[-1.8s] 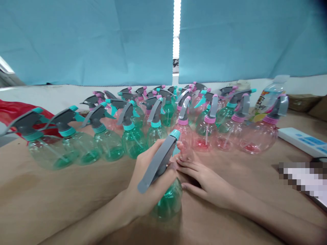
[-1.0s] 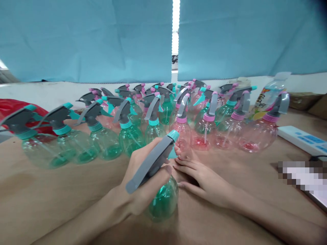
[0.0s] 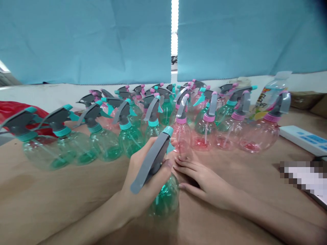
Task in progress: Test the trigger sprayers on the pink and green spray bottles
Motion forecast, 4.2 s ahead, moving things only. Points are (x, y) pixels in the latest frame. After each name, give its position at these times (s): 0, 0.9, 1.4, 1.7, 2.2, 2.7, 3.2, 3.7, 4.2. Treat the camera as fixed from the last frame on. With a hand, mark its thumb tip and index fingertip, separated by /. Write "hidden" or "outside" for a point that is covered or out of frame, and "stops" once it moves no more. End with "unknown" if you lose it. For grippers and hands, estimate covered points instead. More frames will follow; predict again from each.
left hand: (171, 157)/(171, 156) (169, 160)/(171, 155) (169, 160)/(170, 156) (169, 162)/(161, 166) (169, 161)/(166, 163) (167, 160)/(167, 158) (168, 158)/(167, 158) (170, 160)/(169, 158) (171, 160)/(170, 155)

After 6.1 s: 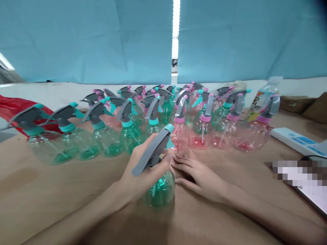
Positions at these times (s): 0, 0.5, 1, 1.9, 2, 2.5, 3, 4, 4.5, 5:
green spray bottle with grey trigger head: (158, 170) (153, 174) (87, 167) (4, 158) (13, 155) (20, 153) (17, 148) stops
green spray bottle with grey trigger head: (42, 138) (42, 138) (42, 138) (45, 151) (47, 150) (51, 147) (35, 191) (171, 180) (157, 161) (158, 160)
left hand: (171, 153)/(168, 152) (166, 167)/(164, 151) unknown
right hand: (176, 182)/(170, 164) (159, 211)/(151, 167) outside/(87, 191) (13, 162)/(39, 143) (16, 159)/(42, 143) (30, 159)/(42, 151) outside/(44, 175) (168, 209)/(164, 170) (179, 188)/(177, 158) (179, 189)/(177, 160)

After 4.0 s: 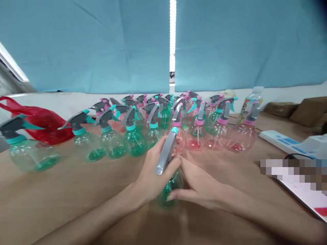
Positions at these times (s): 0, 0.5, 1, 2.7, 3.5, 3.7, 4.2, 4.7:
green spray bottle with grey trigger head: (169, 174) (157, 158) (158, 157) (162, 162) stops
left hand: (178, 157)/(180, 147) (163, 147)/(169, 134) (166, 146)/(170, 134) (170, 152)/(176, 145) (172, 155)/(180, 138) stops
right hand: (166, 197)/(164, 166) (177, 184)/(176, 158) (177, 185)/(176, 161) (179, 183)/(174, 161) stops

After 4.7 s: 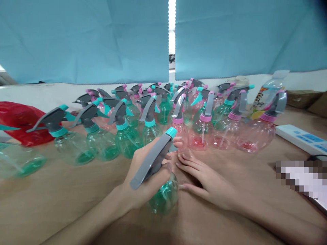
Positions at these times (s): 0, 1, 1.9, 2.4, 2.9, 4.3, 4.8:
right hand: (181, 190)/(176, 164) (182, 186)/(178, 163) (182, 190)/(177, 164) (185, 183)/(193, 181) (188, 177)/(193, 181) (183, 184)/(182, 165) (183, 185)/(180, 159)

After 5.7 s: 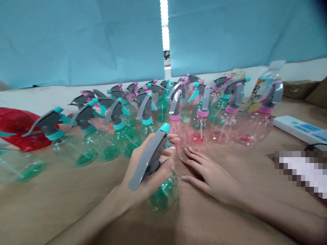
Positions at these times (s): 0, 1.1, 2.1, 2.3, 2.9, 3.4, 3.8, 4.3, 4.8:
green spray bottle with grey trigger head: (159, 171) (159, 172) (160, 172) (160, 172) (160, 172) (160, 175) (166, 191) (166, 196) outside
left hand: (171, 164)/(175, 141) (168, 166)/(178, 144) (169, 164)/(178, 138) (170, 163)/(178, 139) (172, 162)/(177, 144) (170, 163)/(172, 152) (177, 176)/(181, 158) (188, 182)/(183, 155) outside/(67, 197)
right hand: (184, 179)/(179, 158) (184, 179)/(179, 158) (183, 179)/(180, 158) (183, 178)/(180, 158) (183, 179)/(179, 159) (183, 179)/(180, 158) (183, 178)/(179, 159) outside/(158, 177) outside/(84, 217)

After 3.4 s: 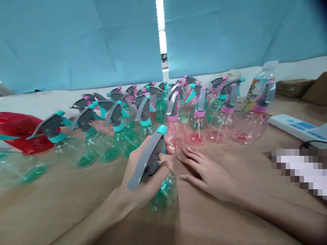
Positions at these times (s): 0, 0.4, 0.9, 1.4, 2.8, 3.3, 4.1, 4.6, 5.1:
green spray bottle with grey trigger head: (158, 173) (163, 187) (165, 189) outside (49, 160) (53, 154) (38, 159) (37, 156) (37, 156)
green spray bottle with grey trigger head: (68, 144) (68, 144) (68, 144) (68, 144) (70, 152) (76, 151) (70, 155) (25, 231) (79, 239)
left hand: (167, 161)/(169, 151) (174, 173)/(178, 156) (184, 179)/(179, 153) outside/(70, 194) (38, 162)/(41, 156) (44, 155)/(44, 151) (22, 172)/(27, 161) (27, 227)/(36, 179) unknown
right hand: (182, 178)/(179, 158) (182, 177)/(178, 159) (180, 243)/(156, 175) outside/(87, 215) (57, 161)/(77, 134) (58, 160)/(81, 132) (50, 169)/(77, 141) outside/(46, 208) outside/(79, 224)

